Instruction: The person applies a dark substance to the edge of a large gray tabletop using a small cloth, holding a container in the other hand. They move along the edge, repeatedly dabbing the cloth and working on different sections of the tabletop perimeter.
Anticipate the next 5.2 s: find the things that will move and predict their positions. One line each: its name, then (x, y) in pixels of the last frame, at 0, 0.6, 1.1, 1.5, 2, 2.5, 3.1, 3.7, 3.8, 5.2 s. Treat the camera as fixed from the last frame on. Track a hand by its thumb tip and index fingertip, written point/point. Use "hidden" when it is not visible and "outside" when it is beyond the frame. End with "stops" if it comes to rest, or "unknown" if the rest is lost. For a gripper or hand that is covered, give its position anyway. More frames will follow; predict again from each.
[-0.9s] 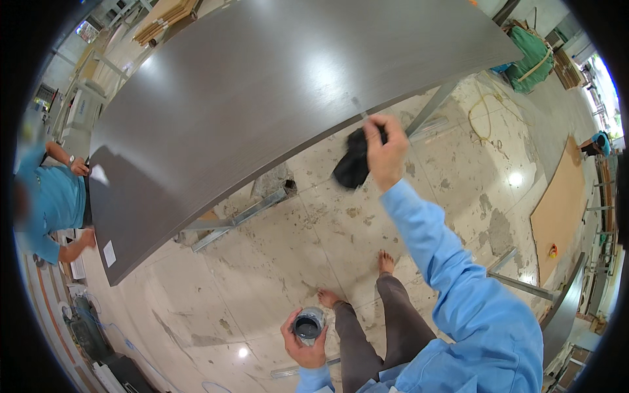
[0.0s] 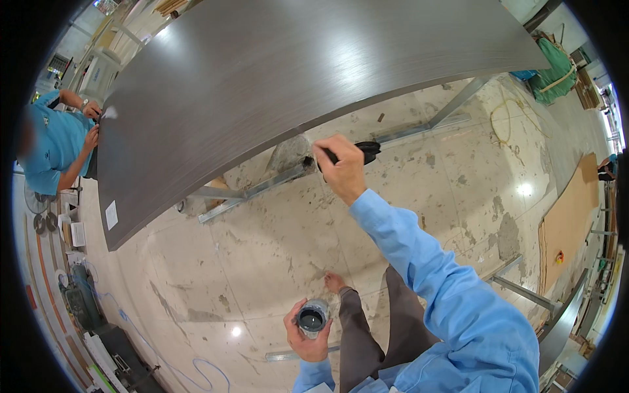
small clear cup of dark paint: (312, 319) (297, 325) (294, 328) (304, 317) (340, 269) (378, 272) (348, 290) (308, 316) (306, 310) (479, 107)
black cloth: (362, 152) (308, 190) (341, 172) (372, 166) (462, 154) (506, 73) (406, 99) (415, 157) (421, 132) (498, 112)
small thin brush: (308, 140) (317, 136) (348, 127) (421, 91) (482, 67) (517, 56) (490, 75) (421, 124) (418, 105) (495, 96)
left hand: (334, 320)/(300, 307) (318, 326)/(284, 314) (314, 328)/(281, 315) (324, 318)/(293, 304) (354, 274)/(323, 262) (396, 276)/(368, 255) (364, 293)/(334, 277) (321, 321)/(291, 302) (324, 316)/(295, 297) (488, 125)/(475, 92)
right hand: (328, 142)/(331, 139) (308, 152)/(310, 149) (344, 137)/(346, 135) (398, 131)/(399, 132) (480, 128)/(479, 129) (515, 62)/(516, 64) (364, 103)/(366, 98) (400, 135)/(401, 132) (420, 118)/(421, 116) (500, 103)/(499, 103)

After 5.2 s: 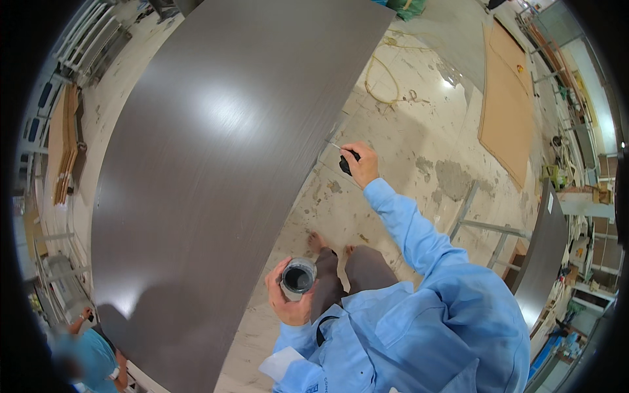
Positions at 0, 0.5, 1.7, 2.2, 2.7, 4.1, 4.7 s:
small clear cup of dark paint: (298, 277) (305, 251) (344, 192) (301, 210) (303, 155) outside outside
black cloth: (347, 163) (354, 153) (384, 161) (350, 106) (381, 173) (477, 60) outside
small thin brush: (335, 145) (345, 128) (367, 142) hidden hidden hidden outside
left hand: (317, 279)/(287, 264) (323, 256)/(296, 236) (359, 202)/(334, 175) (322, 216)/(289, 192) (322, 168)/(296, 139) outside outside
right hand: (344, 150)/(345, 148) (351, 134)/(351, 132) (375, 150)/(375, 149) (312, 115)/(314, 110) (390, 152)/(391, 149) (481, 53)/(481, 54) outside

